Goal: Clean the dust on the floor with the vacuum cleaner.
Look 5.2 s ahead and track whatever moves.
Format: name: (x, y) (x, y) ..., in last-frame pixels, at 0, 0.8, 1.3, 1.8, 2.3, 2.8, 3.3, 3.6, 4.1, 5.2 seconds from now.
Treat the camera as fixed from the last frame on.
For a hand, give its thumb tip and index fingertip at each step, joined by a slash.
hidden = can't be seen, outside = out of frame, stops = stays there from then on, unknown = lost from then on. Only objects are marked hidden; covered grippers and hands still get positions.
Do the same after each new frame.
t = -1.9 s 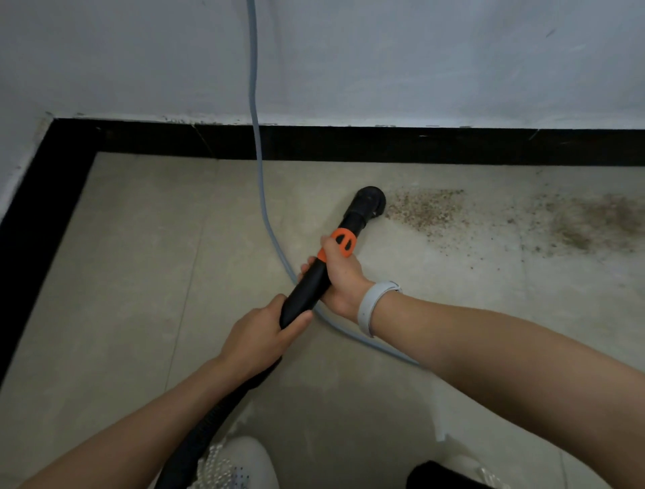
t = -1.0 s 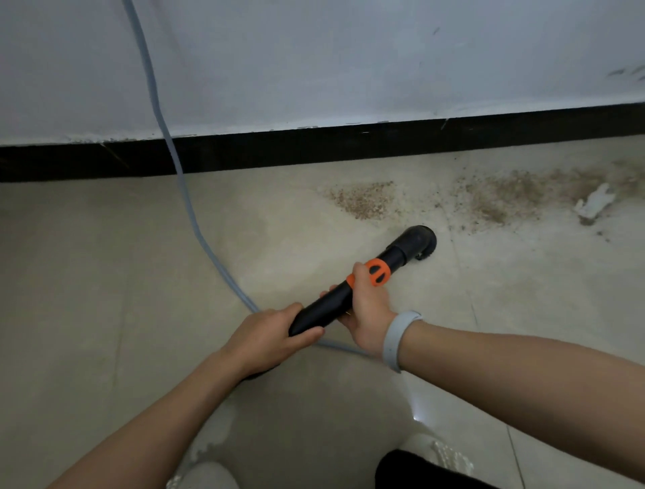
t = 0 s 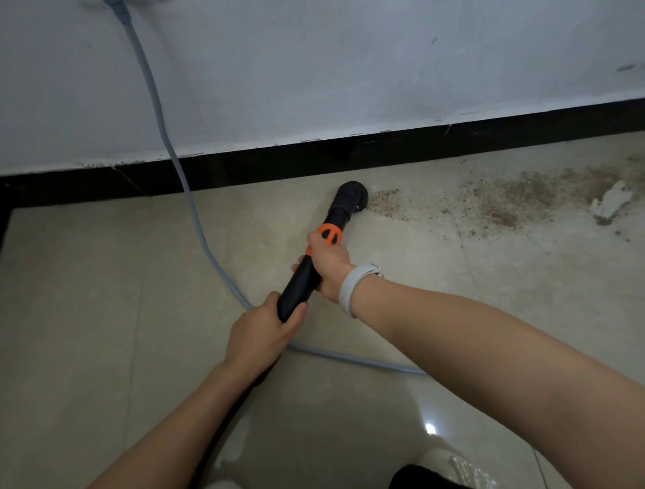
black vacuum hose with orange collar and round nozzle: (314, 257) (396, 282) (339, 239) (402, 249) (400, 344) (385, 313) (432, 296) (413, 233) (462, 204) (409, 272)
left hand: (303, 299)/(284, 316) (371, 320)/(347, 316) (330, 277)/(308, 287) (386, 287)/(359, 290) (364, 394)/(341, 371) (368, 356)/(336, 343) (408, 332)/(377, 316) (397, 265)/(367, 260) (450, 233)/(419, 228) (384, 298)/(359, 286)
right hand: (305, 239)/(308, 249) (392, 258)/(392, 271) (330, 220)/(333, 231) (396, 227)/(396, 240) (398, 320)/(392, 334) (383, 288)/(380, 304) (430, 272)/(424, 287) (414, 209)/(412, 224) (464, 183)/(458, 196) (419, 244)/(417, 254)

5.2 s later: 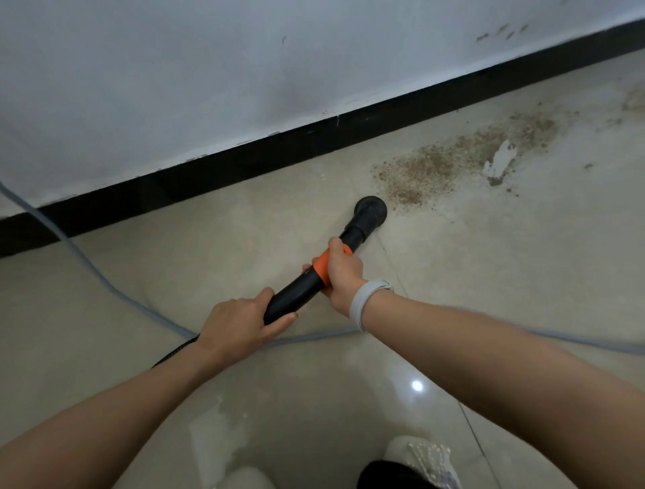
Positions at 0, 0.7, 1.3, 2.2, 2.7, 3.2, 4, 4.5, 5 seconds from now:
black vacuum hose with orange collar and round nozzle: (317, 274) (360, 277) (391, 258) (449, 219) (366, 263) (373, 258) (468, 202) (377, 232) (372, 239)
left hand: (295, 308)/(270, 301) (335, 313)/(310, 304) (375, 291)/(347, 290) (430, 249)/(399, 247) (361, 311)/(336, 319) (371, 301)/(346, 307) (453, 237)/(423, 242) (379, 276)/(347, 283) (367, 280)/(348, 289)
right hand: (325, 244)/(324, 254) (364, 245)/(363, 258) (391, 225)/(391, 240) (451, 185)/(447, 202) (354, 224)/(365, 237) (364, 223)/(370, 237) (466, 169)/(465, 187) (369, 193)/(377, 208) (364, 202)/(370, 216)

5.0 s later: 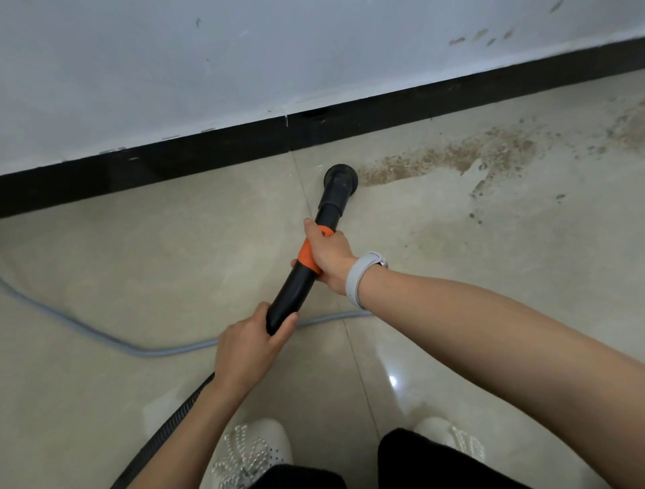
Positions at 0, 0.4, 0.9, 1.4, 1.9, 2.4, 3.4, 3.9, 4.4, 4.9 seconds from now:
black vacuum hose with orange collar and round nozzle: (307, 263) (368, 247) (451, 209) (355, 230) (327, 236) (433, 199) (333, 214) (366, 211) (394, 267) (339, 340)
left hand: (293, 311)/(272, 319) (351, 289)/(325, 291) (429, 246)/(396, 244) (336, 274)/(310, 272) (310, 276)/(287, 281) (412, 230)/(380, 224) (313, 265)/(283, 262) (347, 249)/(318, 245) (364, 305)/(339, 290) (334, 362)/(312, 365)
right hand: (304, 220)/(312, 235) (369, 206)/(371, 224) (454, 173)/(452, 192) (356, 188)/(360, 208) (328, 195)/(331, 214) (437, 164)/(433, 182) (334, 179)/(332, 193) (367, 176)/(367, 193) (412, 223)/(406, 239) (368, 289)/(356, 308)

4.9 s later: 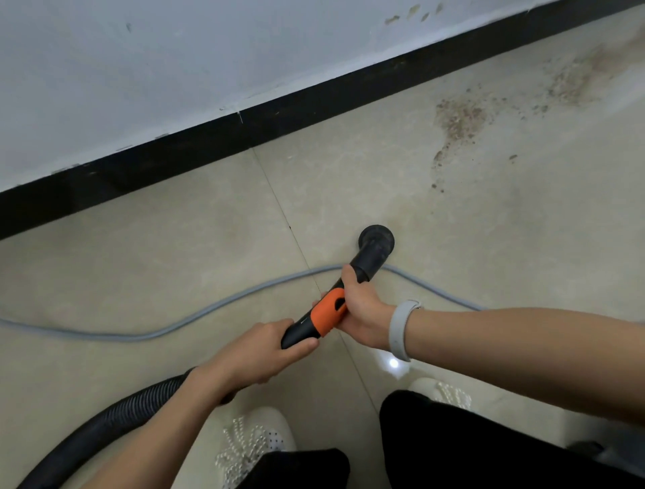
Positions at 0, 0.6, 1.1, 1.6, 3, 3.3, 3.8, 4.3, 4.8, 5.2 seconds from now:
black vacuum hose with orange collar and round nozzle: (321, 320) (388, 259) (404, 264) (384, 223) (416, 227) (434, 219) (404, 228) (414, 213) (453, 181) (418, 180)
left hand: (317, 340)/(297, 346) (369, 289)/(346, 275) (385, 290)/(360, 279) (372, 251)/(342, 247) (405, 255)/(379, 247) (421, 245)/(394, 236) (402, 253)/(369, 246) (402, 239)/(373, 233) (438, 191)/(408, 185) (408, 183)/(381, 184)
right hand: (342, 268)/(334, 287) (407, 213)/(399, 231) (425, 220)/(413, 238) (401, 178)/(393, 196) (431, 179)/(428, 195) (451, 175)/(444, 192) (421, 181)/(415, 197) (428, 171)/(415, 190) (474, 150)/(455, 168) (442, 144)/(424, 173)

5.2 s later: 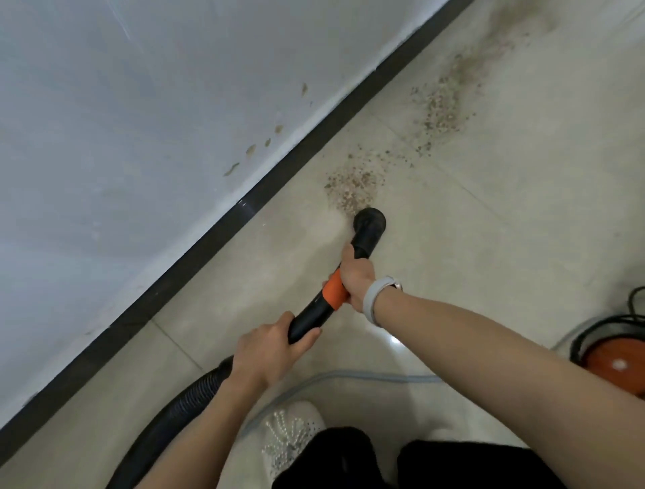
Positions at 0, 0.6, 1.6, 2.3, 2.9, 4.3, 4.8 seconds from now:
black vacuum hose with orange collar and round nozzle: (331, 296) (346, 305) (366, 276) (340, 255) (313, 242) (349, 226) (368, 236)
left hand: (317, 326)/(293, 328) (337, 335)/(312, 334) (359, 302)/(335, 304) (337, 281)/(313, 290) (312, 270)/(289, 281) (346, 251)/(326, 265) (362, 260)/(335, 263)
right hand: (342, 241)/(338, 264) (356, 251)/(352, 268) (376, 224)/(373, 242) (346, 204)/(345, 221) (312, 190)/(313, 208) (352, 177)/(351, 194) (377, 187)/(374, 206)

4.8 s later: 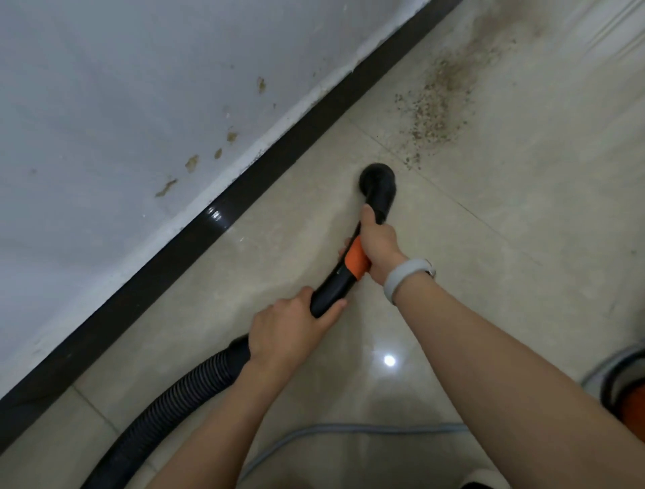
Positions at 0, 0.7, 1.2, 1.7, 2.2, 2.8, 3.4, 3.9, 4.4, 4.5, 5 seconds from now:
black vacuum hose with orange collar and round nozzle: (352, 266) (396, 270) (341, 219) (432, 298) (374, 307) (395, 369) (270, 433) (400, 310) (388, 213) (375, 201) (371, 230)
left hand: (344, 299)/(312, 302) (387, 299)/(353, 303) (341, 244)/(317, 261) (418, 324)/(383, 319) (362, 334)/(335, 338) (373, 400)/(342, 393) outside/(240, 484) (377, 349)/(349, 342) (372, 249)/(341, 250) (353, 247)/(323, 251) (356, 281)/(326, 283)
right hand: (361, 207)/(357, 229) (411, 216)/(404, 237) (347, 162)/(345, 186) (456, 246)/(446, 264) (403, 250)/(390, 268) (433, 317)/(418, 331) (334, 359)/(336, 377) (425, 247)/(416, 265) (392, 182)/(391, 192) (373, 172)/(374, 182) (366, 193)/(369, 205)

